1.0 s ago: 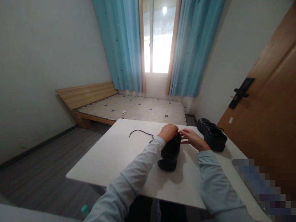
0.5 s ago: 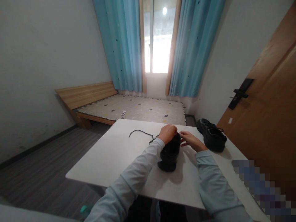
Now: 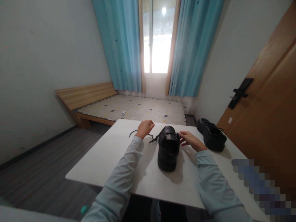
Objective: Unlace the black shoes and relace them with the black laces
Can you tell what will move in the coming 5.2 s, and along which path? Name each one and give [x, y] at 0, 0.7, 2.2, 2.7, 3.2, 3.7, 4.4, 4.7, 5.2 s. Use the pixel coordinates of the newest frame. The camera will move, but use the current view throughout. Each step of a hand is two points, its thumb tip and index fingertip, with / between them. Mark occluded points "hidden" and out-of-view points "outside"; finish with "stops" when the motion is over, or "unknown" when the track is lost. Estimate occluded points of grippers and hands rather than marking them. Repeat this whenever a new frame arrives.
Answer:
black shoelace: [154, 139] [155, 139] [155, 136] [160, 132] [165, 132] [167, 132] stops
left hand: [154, 125]/[154, 126] [151, 135]/[156, 135] [135, 136]/[135, 135] [161, 130]/[160, 129] [165, 132]/[161, 125] [168, 133]/[167, 133] [169, 135]/[168, 134] [168, 133]/[166, 133] [163, 127]/[160, 129]
right hand: [177, 134]/[179, 138] [182, 132]/[182, 135] [189, 120]/[188, 124] [175, 125]/[175, 129] [171, 127]/[171, 132] [169, 128]/[170, 133] [167, 130]/[169, 133] [180, 127]/[175, 125] [176, 132]/[179, 134]

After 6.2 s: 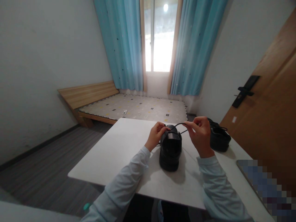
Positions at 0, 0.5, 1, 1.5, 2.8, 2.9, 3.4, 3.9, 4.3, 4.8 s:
black shoelace: [177, 125] [175, 126] [164, 123] [160, 125] [182, 90] [178, 90] [158, 125] [160, 133] stops
left hand: [168, 127]/[164, 128] [166, 125]/[162, 126] [154, 118]/[153, 120] [165, 113]/[165, 112] [191, 50]/[191, 52] [181, 53]/[181, 55] [155, 106]/[154, 105] [163, 127]/[162, 127] [164, 130]/[164, 130] [162, 131]/[163, 132]
right hand: [184, 123]/[184, 123] [183, 128]/[181, 126] [169, 131]/[173, 125] [166, 135]/[172, 127] [167, 136]/[178, 124] [167, 136]/[178, 123] [167, 136]/[176, 123] [168, 137]/[169, 134] stops

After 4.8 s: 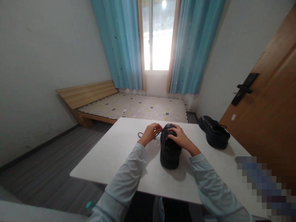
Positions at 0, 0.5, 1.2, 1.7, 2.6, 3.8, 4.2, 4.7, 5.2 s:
black shoelace: [161, 131] [162, 131] [163, 131] [165, 131] [159, 128] [163, 131] [171, 127] [177, 126] [181, 127]
left hand: [161, 129]/[162, 130] [162, 130]/[163, 130] [164, 133]/[164, 131] [165, 132]/[165, 131] [155, 125]/[154, 125] [164, 130]/[163, 132] [162, 127]/[161, 127] [166, 130]/[164, 127] [170, 137]/[167, 128]
right hand: [169, 136]/[167, 131] [168, 136]/[167, 131] [171, 130]/[166, 131] [170, 133]/[168, 133] [171, 131]/[170, 132] [177, 125]/[176, 126] [182, 120]/[183, 123] [198, 116]/[198, 119] [212, 113]/[212, 116]

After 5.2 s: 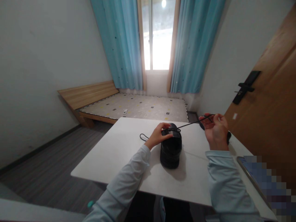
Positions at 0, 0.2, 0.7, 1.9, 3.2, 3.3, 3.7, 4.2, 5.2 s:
black shoelace: [184, 126] [185, 127] [185, 128] [182, 132] [179, 131] [179, 130] [179, 131] [177, 130] [170, 128]
left hand: [173, 136]/[170, 126] [172, 135]/[171, 128] [170, 135]/[173, 130] [176, 134]/[179, 135] [174, 131]/[176, 129] [174, 131]/[176, 131] [176, 133]/[178, 131] [178, 135]/[179, 132] [166, 120]/[165, 122]
right hand: [216, 112]/[216, 115] [217, 112]/[220, 114] [221, 113]/[224, 112] [181, 129]/[183, 131] [179, 130]/[180, 130] [178, 130]/[180, 129] [178, 128]/[178, 128] [178, 128]/[178, 129] [176, 139]/[174, 125]

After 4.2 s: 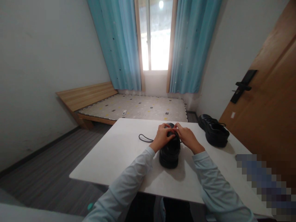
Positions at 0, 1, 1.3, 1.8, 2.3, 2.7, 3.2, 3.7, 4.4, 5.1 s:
black shoelace: [174, 131] [166, 129] [163, 130] [160, 131] [159, 130] [158, 130] [158, 131] [160, 131] [163, 134] [164, 134]
left hand: [174, 136]/[175, 133] [162, 121]/[161, 123] [158, 120]/[157, 122] [159, 119]/[159, 122] [153, 117]/[152, 119] [148, 115]/[148, 117] [156, 122]/[158, 123] [163, 130]/[163, 131] [164, 134]/[163, 133] [166, 134]/[164, 134]
right hand: [174, 129]/[174, 129] [172, 140]/[171, 126] [172, 139]/[170, 128] [174, 139]/[170, 128] [174, 139]/[170, 129] [174, 140]/[171, 129] [173, 139]/[170, 129] [168, 130]/[169, 135] [169, 136]/[170, 135] [169, 138]/[168, 136]

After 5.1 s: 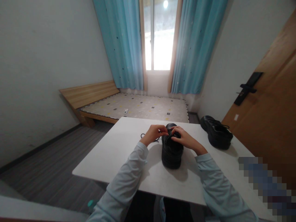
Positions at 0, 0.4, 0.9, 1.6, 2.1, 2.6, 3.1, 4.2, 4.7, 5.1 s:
black shoelace: [167, 134] [168, 134] [169, 133] [179, 127] [178, 135] [175, 138] [164, 134] [162, 133] [162, 132] [171, 129]
left hand: [169, 134]/[167, 134] [170, 134]/[168, 134] [170, 136]/[168, 132] [171, 140]/[173, 129] [171, 140]/[172, 130] [171, 140]/[171, 130] [163, 131]/[162, 131] [155, 131]/[156, 130] [164, 127]/[164, 127] [171, 127]/[172, 127]
right hand: [172, 138]/[171, 136] [170, 136]/[169, 136] [170, 135]/[170, 136] [187, 122]/[188, 126] [182, 126]/[184, 130] [179, 134]/[181, 138] [187, 136]/[180, 131] [180, 127]/[180, 127] [179, 127]/[179, 127] [177, 126]/[176, 126]

